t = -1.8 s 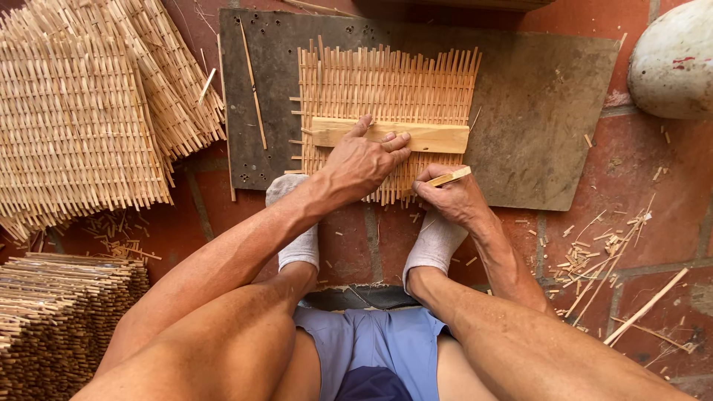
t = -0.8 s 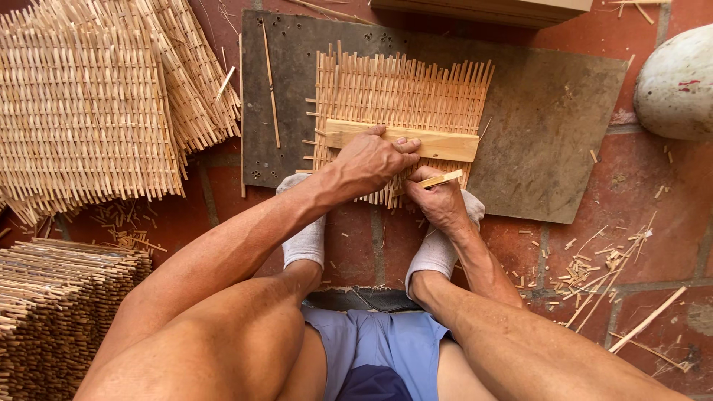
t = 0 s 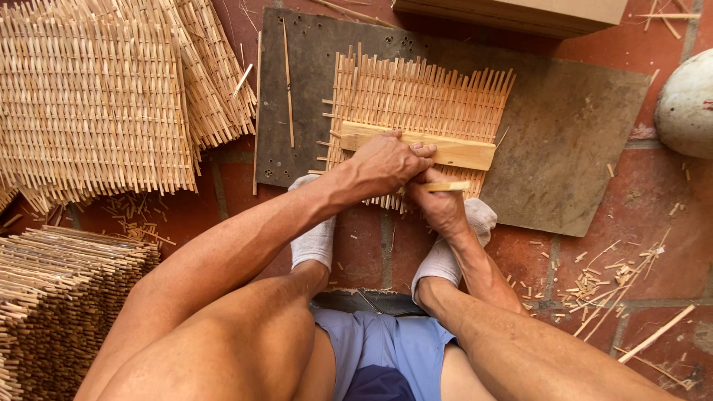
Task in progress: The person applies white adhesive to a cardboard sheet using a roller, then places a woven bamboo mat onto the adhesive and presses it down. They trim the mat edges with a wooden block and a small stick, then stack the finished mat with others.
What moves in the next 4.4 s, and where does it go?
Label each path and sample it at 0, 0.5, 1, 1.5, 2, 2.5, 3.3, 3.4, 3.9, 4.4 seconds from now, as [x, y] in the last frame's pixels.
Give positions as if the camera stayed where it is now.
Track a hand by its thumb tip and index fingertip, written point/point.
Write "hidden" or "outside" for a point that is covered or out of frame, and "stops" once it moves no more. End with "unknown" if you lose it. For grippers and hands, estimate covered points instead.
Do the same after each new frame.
small stick-shaped knife: [443, 186] [427, 186] [434, 188] [421, 183] [411, 186] [416, 180] [401, 182] [409, 180] [481, 192] [502, 210]
left hand: [421, 161]/[430, 160] [420, 160]/[427, 162] [421, 162]/[422, 162] [420, 163]/[425, 157] [425, 163]/[421, 154] [417, 168]/[423, 161] [428, 166]/[424, 162] [431, 164]/[428, 158] [410, 156]/[419, 159] [397, 187]/[417, 177]
right hand: [407, 184]/[406, 187] [398, 191]/[401, 195] [399, 187]/[400, 194] [391, 182]/[395, 180] [382, 190]/[386, 183] [383, 184]/[385, 175] [375, 184]/[379, 176] [377, 180]/[380, 173] [448, 181]/[445, 186] [471, 197]/[469, 199]

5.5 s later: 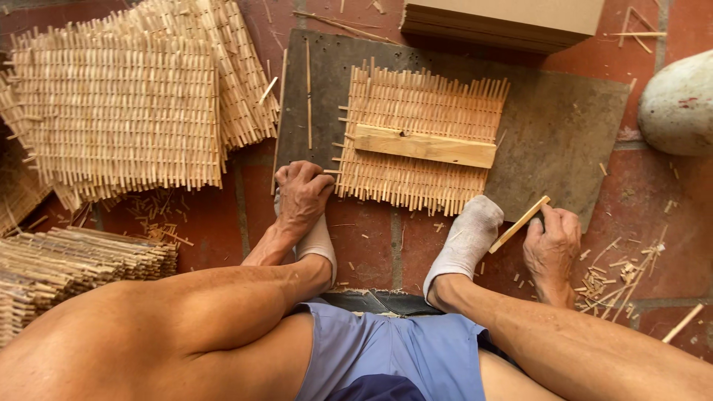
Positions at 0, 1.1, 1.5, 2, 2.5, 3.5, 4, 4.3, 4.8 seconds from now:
flat wooden block: [424, 146] [410, 111] [286, 130] [281, 145] stops
small stick-shaped knife: [519, 224] [517, 263] [525, 257] stops
left hand: [332, 185]/[331, 181] [373, 135]/[365, 123] [312, 165]/[291, 143] [388, 191]/[392, 163] [336, 210]/[336, 193] [343, 200]/[340, 180] [343, 200]/[341, 173] [343, 202]/[341, 176] [345, 202]/[343, 182]
right hand: [535, 218]/[542, 202] [538, 237]/[545, 229] [513, 219]/[515, 210] [633, 258]/[640, 252] outside outside outside outside outside

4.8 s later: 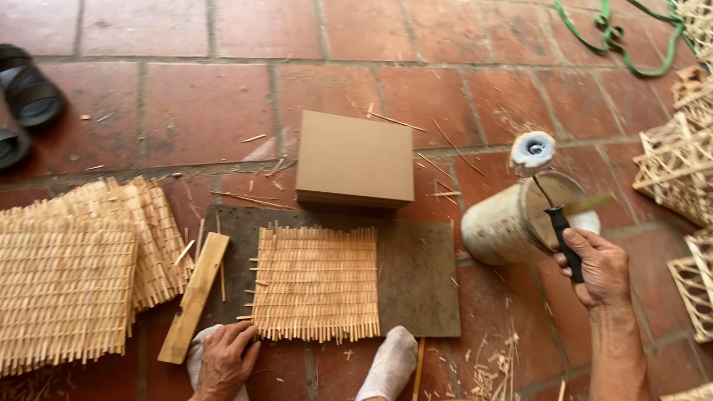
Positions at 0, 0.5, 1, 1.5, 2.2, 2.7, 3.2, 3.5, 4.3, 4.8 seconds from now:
glue roller with black handle: [545, 192] [378, 160] [428, 157] [399, 136] [414, 187] [425, 201] [364, 166] [335, 149] [355, 169] [417, 180]
left hand: [257, 343]/[255, 324] [256, 347]/[254, 331] [259, 353]/[257, 337] [259, 354]/[260, 335] [258, 351]/[257, 334] [255, 356]/[255, 338] [255, 349]/[253, 337] [256, 344]/[256, 331] [253, 344]/[254, 331] [255, 350]/[254, 337]
right hand: [566, 234]/[559, 232] [410, 178]/[408, 166] [461, 169]/[456, 153] [431, 146]/[422, 139] [427, 219]/[433, 211] [427, 230]/[432, 232] [373, 194]/[376, 200] [347, 176]/[350, 182] [387, 195]/[383, 186] [444, 189]/[445, 185]

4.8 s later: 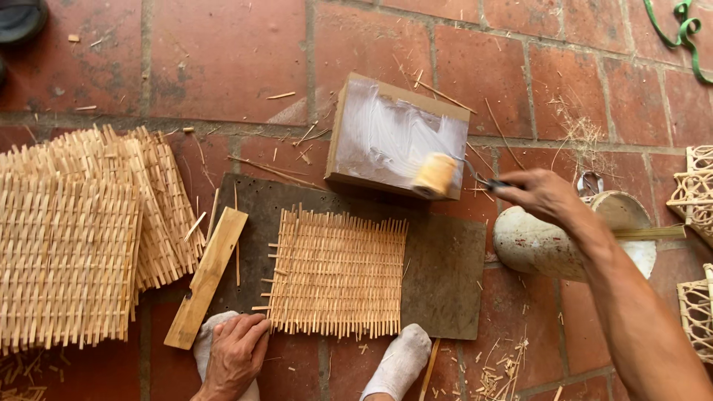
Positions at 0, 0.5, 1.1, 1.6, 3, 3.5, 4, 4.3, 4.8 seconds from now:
glue roller with black handle: [466, 176] [480, 150] [469, 106] [416, 80] [494, 113] [356, 64] [523, 145] [440, 128] [443, 147]
right hand: [494, 191]/[493, 185] [502, 158]/[503, 150] [491, 111]/[497, 111] [451, 87]/[458, 87] [525, 122]/[527, 122] [394, 78]/[396, 78] [550, 158]/[555, 153] [468, 140]/[470, 131] [469, 155]/[471, 151]

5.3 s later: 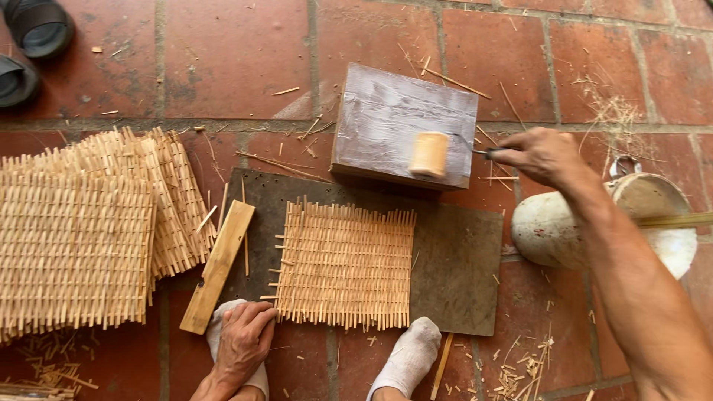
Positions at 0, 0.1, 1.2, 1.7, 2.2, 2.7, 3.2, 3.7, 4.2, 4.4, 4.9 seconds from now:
woven bamboo mat: [346, 265] [346, 265] [346, 265] [346, 265] [346, 265] [347, 264] [396, 175] [400, 138] [403, 129] [409, 120] [417, 115]
glue roller with black handle: [461, 149] [394, 136] [678, 243] [643, 282] [646, 289] stops
brown cardboard sheet: [405, 125] [405, 125] [405, 125] [405, 125] [405, 125] [405, 125] hidden hidden hidden hidden [360, 78]
left hand: [272, 321]/[274, 312] [271, 321]/[273, 311] [271, 312]/[273, 305] [273, 306]/[275, 297] [270, 251]/[265, 239] [266, 250]/[270, 243] [287, 165]/[295, 157] [323, 120]/[323, 116] [338, 118]/[339, 112] [347, 112]/[347, 104] [363, 106]/[362, 99]
right hand: [490, 159]/[497, 153] [427, 148]/[432, 142] [654, 283]/[654, 280] [606, 317]/[622, 316] [424, 266]/[426, 258] [412, 276]/[408, 268] [477, 198]/[484, 177] [453, 156]/[454, 148] [459, 144]/[460, 139] [465, 137]/[467, 132] [479, 133]/[483, 128]

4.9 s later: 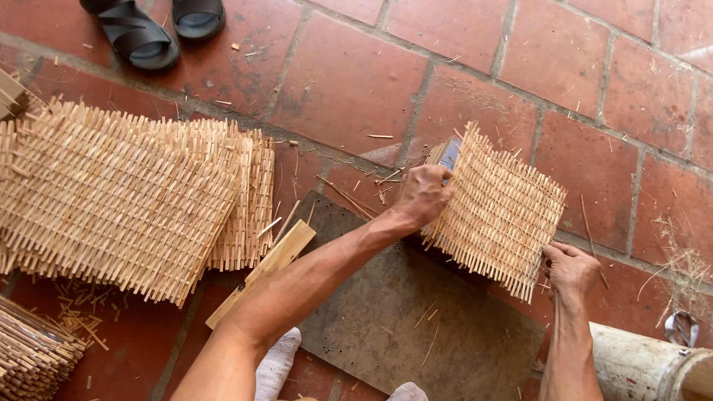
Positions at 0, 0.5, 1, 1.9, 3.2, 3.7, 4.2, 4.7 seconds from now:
woven bamboo mat: [495, 212] [492, 214] [486, 216] [468, 245] [445, 283] stops
left hand: [447, 185]/[447, 178] [433, 183]/[432, 191] [424, 182]/[426, 189] [404, 220]/[403, 219] [374, 259]/[375, 253] stops
right hand: [544, 245]/[550, 241] [550, 247]/[554, 242] [548, 248]/[552, 244] [524, 282]/[527, 279] [493, 324]/[498, 322] stops

